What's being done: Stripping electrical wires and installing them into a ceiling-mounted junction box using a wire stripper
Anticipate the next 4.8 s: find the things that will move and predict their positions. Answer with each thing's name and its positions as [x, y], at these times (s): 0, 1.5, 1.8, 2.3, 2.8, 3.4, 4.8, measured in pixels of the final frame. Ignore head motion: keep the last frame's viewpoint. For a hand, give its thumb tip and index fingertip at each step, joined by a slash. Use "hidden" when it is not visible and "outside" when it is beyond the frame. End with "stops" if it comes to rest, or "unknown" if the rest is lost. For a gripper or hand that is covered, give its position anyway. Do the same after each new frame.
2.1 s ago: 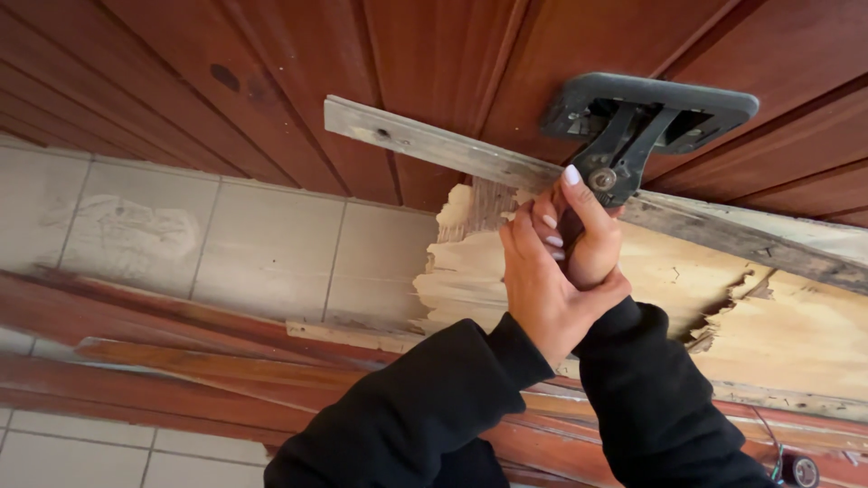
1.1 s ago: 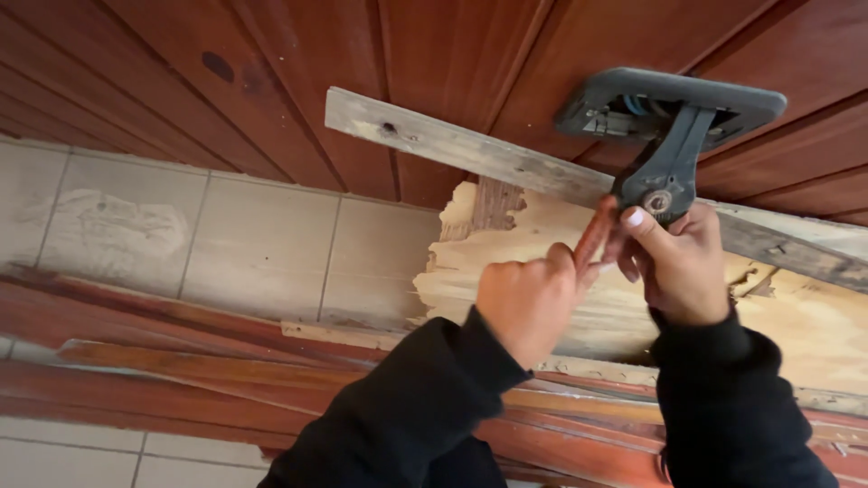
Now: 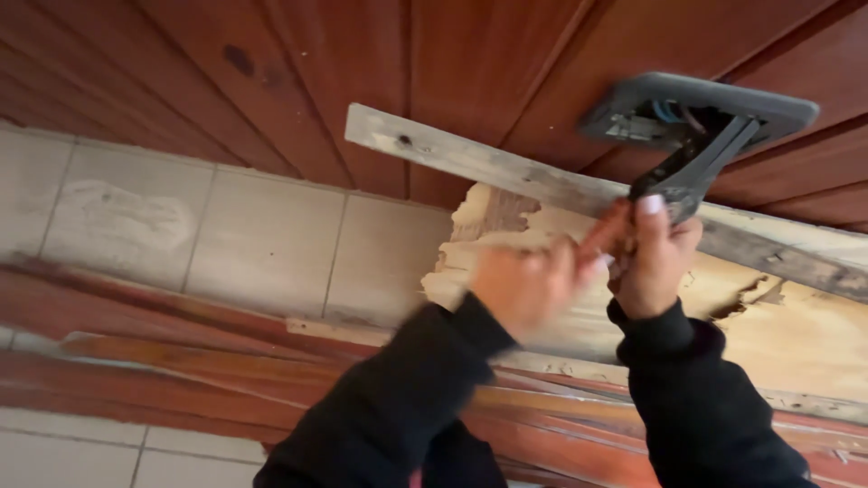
black wire stripper with red handles: [667, 201] [642, 218] [648, 211] [655, 219] [766, 373] [714, 443] [673, 425]
left hand: [595, 260]/[557, 256] [591, 261]/[568, 256] [585, 195]/[614, 140] [611, 170]/[648, 128] [616, 156]/[652, 130] [618, 153]/[651, 131] [638, 194]/[635, 176]
right hand: [658, 203]/[642, 232] [611, 212]/[653, 210] [614, 213]/[673, 196] [626, 217]/[666, 214] [737, 395]/[786, 333] [692, 473]/[740, 411] [642, 449]/[663, 418]

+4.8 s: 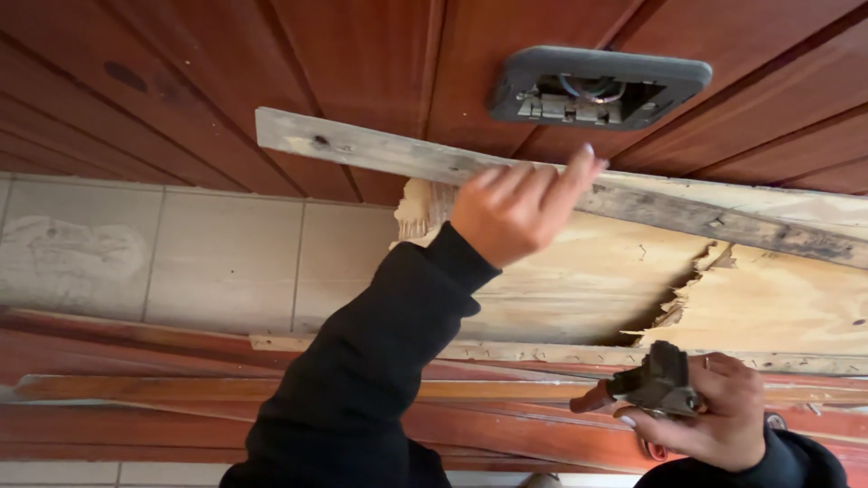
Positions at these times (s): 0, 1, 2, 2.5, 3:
left hand: [588, 160]/[580, 141] [545, 108]/[576, 75] [585, 92]/[581, 52] [587, 79]/[562, 73] [614, 80]/[589, 76]

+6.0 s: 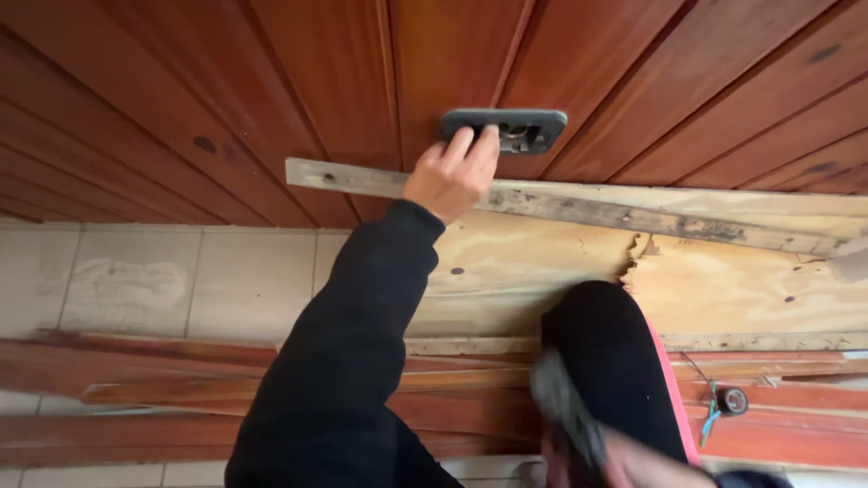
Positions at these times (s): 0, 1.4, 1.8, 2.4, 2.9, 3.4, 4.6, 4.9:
black wire stripper with red handles: [580, 441] [513, 208] [510, 211] [511, 193] [511, 188] stops
left hand: [478, 146]/[492, 132] [475, 142]/[490, 128] [478, 144]/[489, 132] [476, 145]/[485, 132] [476, 151]/[487, 130] [478, 147]/[488, 126] [476, 171]/[466, 161] [476, 175]/[499, 196]
right hand: [579, 472]/[552, 476] [491, 260]/[505, 224] [483, 261]/[504, 235] [474, 239]/[503, 215] [477, 218]/[516, 201] [466, 226]/[488, 210] [464, 223]/[485, 209] [466, 211]/[489, 217]

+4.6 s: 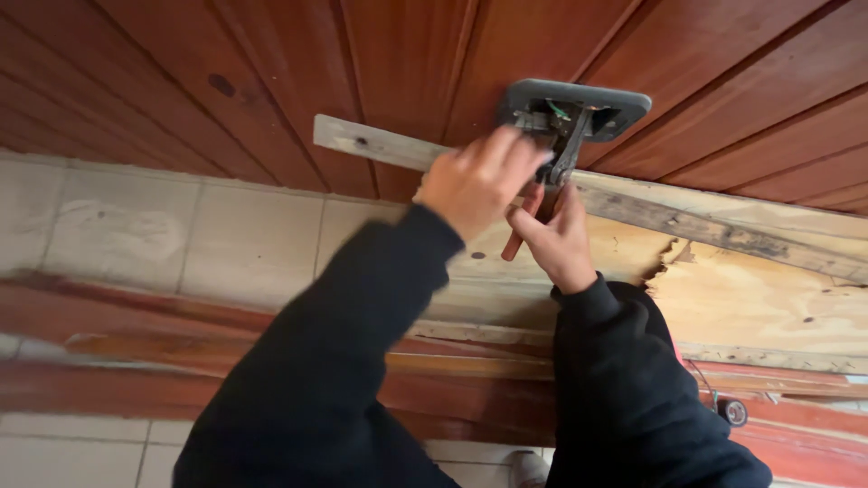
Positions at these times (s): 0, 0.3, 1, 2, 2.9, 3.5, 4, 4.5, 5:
black wire stripper with red handles: [557, 174] [557, 177] [551, 159] [545, 158] [542, 156] [525, 168] [535, 168] [551, 179] [570, 184]
left hand: [539, 155]/[529, 142] [529, 157]/[541, 182] [564, 189]/[577, 199] [552, 179]/[539, 193] [554, 178]/[548, 180] [524, 212]/[500, 226] [513, 188]/[520, 212] [533, 202]/[509, 228] [525, 193]/[546, 145]
right hand: [509, 211]/[535, 198] [511, 198]/[535, 206] [570, 189]/[504, 193] [547, 155]/[528, 196] [528, 145]/[519, 199] [538, 174]/[518, 202] [572, 158]/[530, 197] [576, 172]/[550, 200] [541, 228]/[555, 207]

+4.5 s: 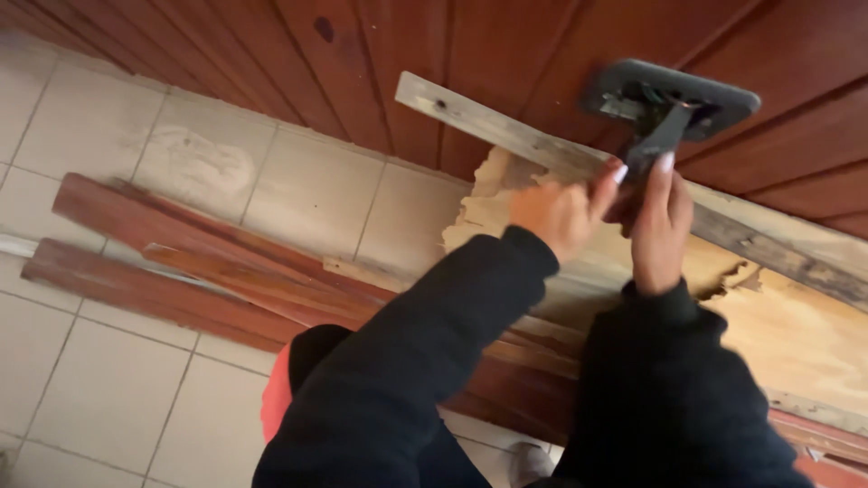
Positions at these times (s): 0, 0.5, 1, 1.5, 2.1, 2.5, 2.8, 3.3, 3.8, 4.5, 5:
black wire stripper with red handles: [642, 164] [663, 173] [667, 172] [671, 175] [666, 169] [661, 169] [670, 165] [673, 165] [677, 169] [642, 294] [674, 234]
left hand: [620, 184]/[579, 211] [611, 174]/[649, 124] [626, 139]/[662, 89] [659, 107]/[673, 102] [639, 101]/[657, 96] [640, 99]/[654, 94] [641, 101]/[651, 97] [638, 98]/[658, 89] [634, 94]/[653, 86] [624, 93]/[653, 76] [629, 89]/[647, 67]
right hand: [672, 161]/[633, 188] [620, 214]/[638, 194] [613, 209]/[648, 197] [608, 205]/[647, 198] [622, 212]/[643, 186] [622, 205]/[640, 181] [675, 213]/[629, 166] [619, 210]/[662, 176] [681, 218]/[640, 181] [661, 345]/[665, 310] [639, 285]/[654, 234]

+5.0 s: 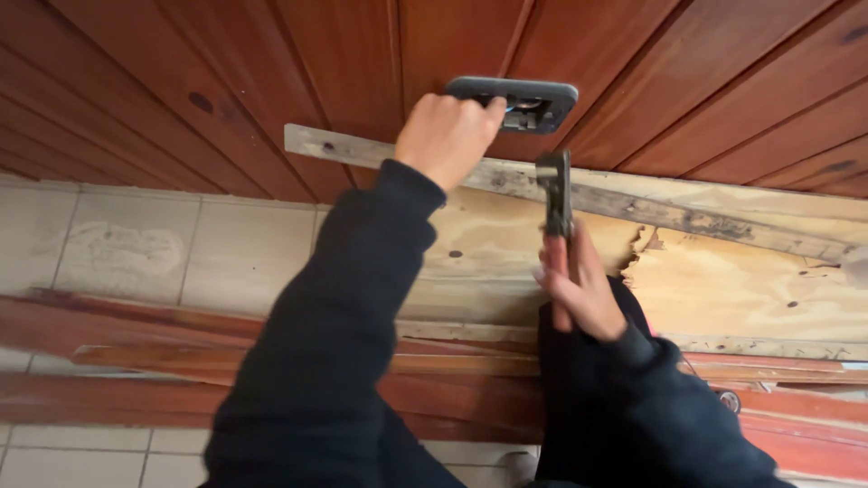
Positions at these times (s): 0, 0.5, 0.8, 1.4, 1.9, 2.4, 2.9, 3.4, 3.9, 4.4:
black wire stripper with red handles: [559, 224] [515, 179] [520, 178] [619, 243] [594, 250] [608, 249] [606, 236] [609, 236] [608, 231] [594, 231]
left hand: [479, 114]/[489, 93] [471, 120]/[494, 104] [480, 114]/[504, 102] [541, 212]/[524, 205] [570, 288]/[543, 319] [566, 282]/[543, 293] [568, 260]/[561, 256] [514, 128]/[525, 116] [527, 115]/[530, 114] [513, 119]/[518, 105]
right hand: [543, 276]/[544, 228] [491, 223]/[511, 199] [500, 204]/[511, 198] [581, 273]/[596, 236] [577, 276]/[590, 280] [591, 269]/[593, 260] [574, 292]/[574, 226] [577, 282]/[568, 219] [576, 275]/[565, 217] [561, 277]/[557, 217]

